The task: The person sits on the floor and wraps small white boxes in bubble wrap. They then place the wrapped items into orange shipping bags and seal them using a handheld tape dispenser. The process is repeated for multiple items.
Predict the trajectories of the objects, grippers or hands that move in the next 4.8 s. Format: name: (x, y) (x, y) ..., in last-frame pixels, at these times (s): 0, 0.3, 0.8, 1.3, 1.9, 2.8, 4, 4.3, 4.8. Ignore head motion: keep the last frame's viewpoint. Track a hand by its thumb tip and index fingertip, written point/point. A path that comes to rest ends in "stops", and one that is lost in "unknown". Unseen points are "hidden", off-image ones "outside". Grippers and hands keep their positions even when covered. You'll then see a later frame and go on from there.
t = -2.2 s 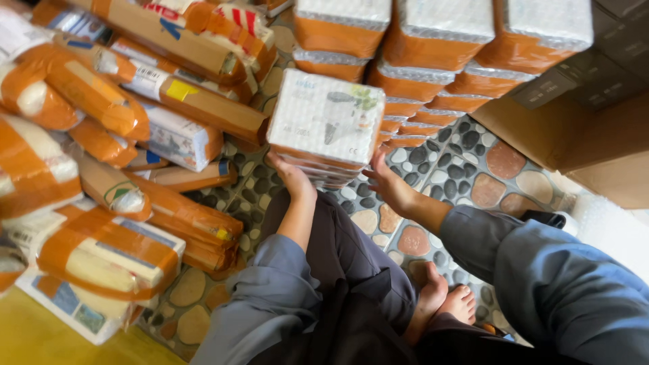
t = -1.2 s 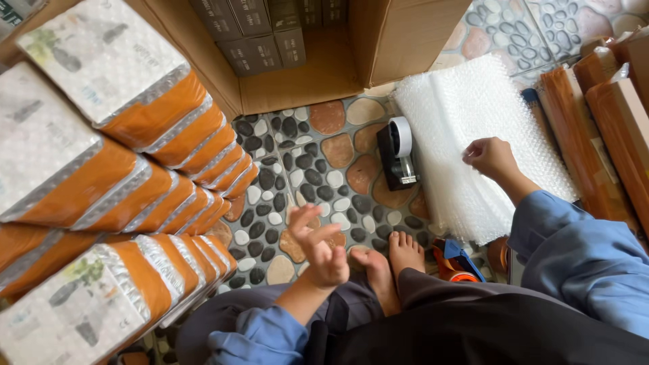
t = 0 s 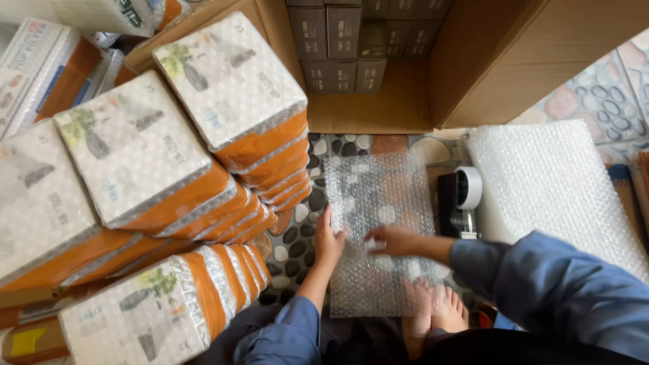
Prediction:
small white product box: (370, 75) (369, 75) (369, 101) (364, 146) (373, 204) (376, 201) (389, 245) (389, 245) (378, 245)
bubble wrap sheet: (380, 233) (379, 233) (372, 241) (381, 251) (379, 248) (379, 248) (390, 242) (386, 241) (389, 236)
left hand: (346, 232)/(328, 203) (347, 239)/(331, 203) (358, 261)/(357, 227) (361, 268)/(339, 216) (362, 239)/(339, 208) (355, 232)/(339, 207) (368, 221)/(368, 223) (371, 217)/(370, 219) (370, 218)/(372, 209)
right hand: (367, 251)/(362, 237) (376, 91)/(377, 63) (360, 128)/(386, 104) (377, 170)/(372, 131) (382, 227)/(406, 195) (396, 218)/(412, 193) (390, 216)/(391, 215) (383, 215)/(383, 210) (373, 234)/(376, 224)

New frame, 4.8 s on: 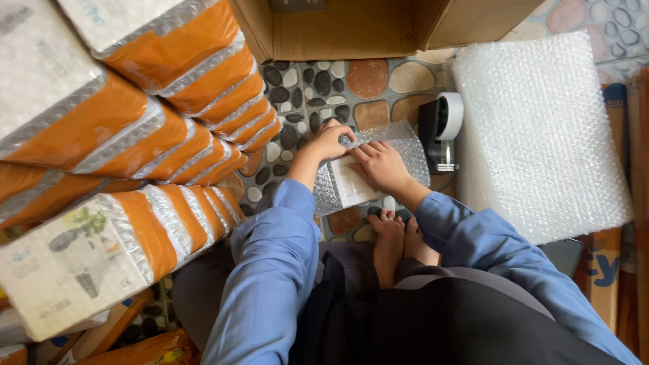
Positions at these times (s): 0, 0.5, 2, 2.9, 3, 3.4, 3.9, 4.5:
small white product box: (357, 176) (357, 171) (360, 183) (373, 176) (375, 177) (370, 178) (357, 180) (359, 183)
left hand: (350, 151)/(353, 141) (353, 137)/(348, 140) (351, 196)/(354, 196) (363, 190)/(368, 185) (363, 190)/(368, 185) (363, 190)/(367, 185) (352, 193)/(359, 198) (353, 190)/(355, 181)
right hand: (351, 165)/(354, 155) (347, 165)/(350, 148) (378, 182)/(369, 186) (454, 149)/(456, 151) (455, 153)/(456, 159) (439, 180)/(439, 185) (360, 180)/(373, 161) (355, 180)/(373, 176)

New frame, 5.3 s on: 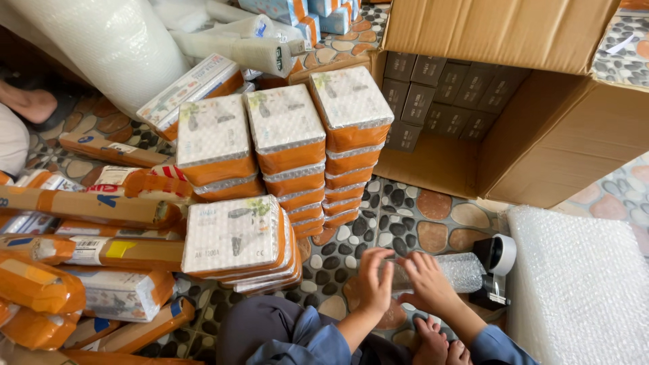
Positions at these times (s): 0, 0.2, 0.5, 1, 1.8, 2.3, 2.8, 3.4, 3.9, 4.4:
small white product box: (418, 274) (419, 274) (412, 266) (424, 279) (427, 289) (433, 285) (436, 289) (430, 288) (426, 290) (427, 292)
bubble wrap sheet: (421, 274) (422, 274) (412, 266) (424, 279) (427, 289) (433, 285) (436, 289) (430, 288) (426, 290) (427, 292)
left hand: (390, 262)/(394, 255) (350, 269)/(347, 259) (397, 291)/(392, 257) (423, 284)/(411, 280) (426, 289)/(429, 299) (435, 294)/(439, 289) (441, 303)/(443, 293) (436, 307)/(438, 298) (432, 307)/(423, 302) (427, 296)/(401, 264)
right hand: (400, 305)/(400, 264) (386, 302)/(386, 248) (425, 285)/(445, 253) (434, 280)/(433, 281) (435, 289)/(439, 283) (443, 288)/(447, 279) (505, 289)/(506, 296) (475, 295)/(475, 300) (429, 297)/(450, 309) (461, 301)/(462, 309)

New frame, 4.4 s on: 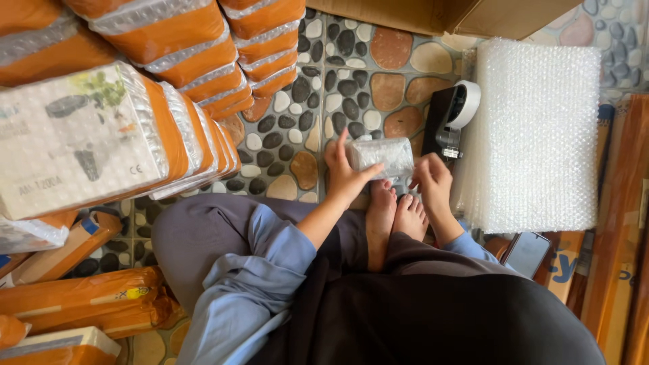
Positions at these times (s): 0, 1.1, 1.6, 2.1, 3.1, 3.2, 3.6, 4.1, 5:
small white product box: (380, 158) (390, 157) (389, 136) (381, 143) (384, 157) (386, 154) (384, 154) (384, 153) (379, 150)
bubble wrap sheet: (380, 158) (393, 155) (390, 132) (382, 138) (384, 157) (386, 154) (384, 154) (384, 153) (379, 150)
left hand: (380, 163)/(352, 130) (381, 177)/(380, 156) (382, 161)/(375, 135) (385, 161)/(380, 136) (376, 151)/(375, 158) (375, 150)/(371, 160) (385, 165)/(393, 158) (386, 165)/(390, 160) (386, 163)/(384, 158)
right hand: (415, 160)/(415, 167) (430, 142)/(429, 139) (396, 164)/(412, 130) (393, 163)/(396, 135) (383, 155)/(390, 146) (386, 155)/(390, 150) (408, 156)/(410, 158) (457, 153)/(458, 158) (384, 166)/(411, 169)

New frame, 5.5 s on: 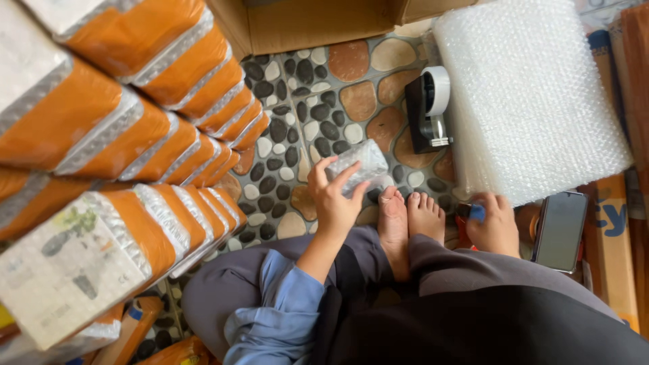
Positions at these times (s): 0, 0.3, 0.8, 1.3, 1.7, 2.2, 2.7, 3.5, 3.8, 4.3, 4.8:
small white product box: (358, 169) (369, 177) (369, 182) (364, 184) (361, 187) (334, 185) (337, 188) (331, 181) (331, 176) (334, 183) (325, 181)
bubble wrap sheet: (358, 169) (369, 177) (369, 182) (364, 184) (361, 187) (334, 185) (337, 188) (331, 181) (331, 176) (334, 183) (325, 181)
blue and orange handheld tape dispenser: (469, 221) (477, 227) (453, 198) (425, 170) (428, 167) (391, 196) (365, 195) (390, 205) (392, 204) (385, 203) (370, 199)
left hand: (369, 182)/(359, 166) (371, 195)/(364, 164) (371, 196)/(361, 156) (370, 197)/(361, 155) (369, 198)/(356, 152) (393, 216)/(395, 147) (371, 209)/(358, 161) (371, 210)/(387, 160) (370, 203)/(381, 171) (338, 203)/(336, 158) (344, 201)/(353, 164)
right hand: (470, 220)/(475, 200) (486, 251)/(492, 227) (461, 219)/(450, 164) (438, 194)/(445, 139) (446, 194)/(474, 142) (412, 214)/(388, 174) (387, 216)/(364, 175) (414, 226)/(387, 190) (414, 224)/(387, 188) (407, 224)/(382, 187) (392, 220)/(367, 182)

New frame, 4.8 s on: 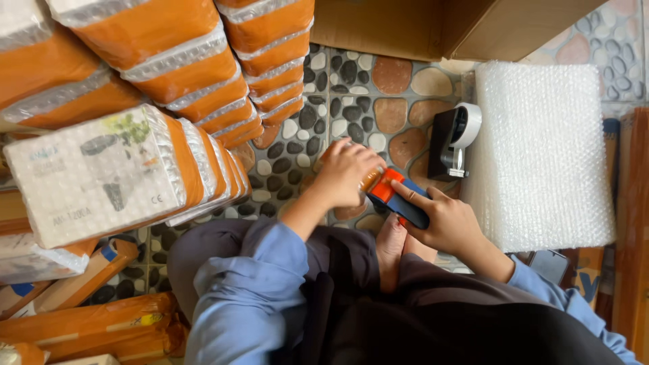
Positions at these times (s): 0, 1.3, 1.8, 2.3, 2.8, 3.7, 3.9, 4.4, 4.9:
small white product box: (357, 170) (339, 162) (338, 155) (300, 159) (283, 153) (281, 149) stops
bubble wrap sheet: (357, 170) (339, 162) (338, 155) (300, 159) (283, 153) (281, 149) stops
blue and orange handheld tape dispenser: (399, 198) (378, 191) (385, 189) (481, 253) (477, 260) stops
bubble wrap sheet: (544, 156) (544, 156) (544, 156) (544, 156) (544, 156) (561, 154) (555, 160) (486, 145) (388, 184)
left hand: (362, 197)/(382, 164) (325, 173)/(345, 136) (334, 183)/(357, 146) (286, 151)/(255, 144) (311, 171)/(319, 145) (311, 166)/(312, 136) (337, 170)/(344, 144) (395, 181)/(396, 169) (349, 172)/(348, 138)
right hand: (407, 226)/(394, 183) (389, 216)/(373, 180) (393, 215)/(382, 177) (419, 218)/(425, 219) (525, 234)/(530, 238) (552, 199)/(562, 181) (583, 196)/(565, 168) (435, 222)/(411, 189) (392, 216)/(389, 203)

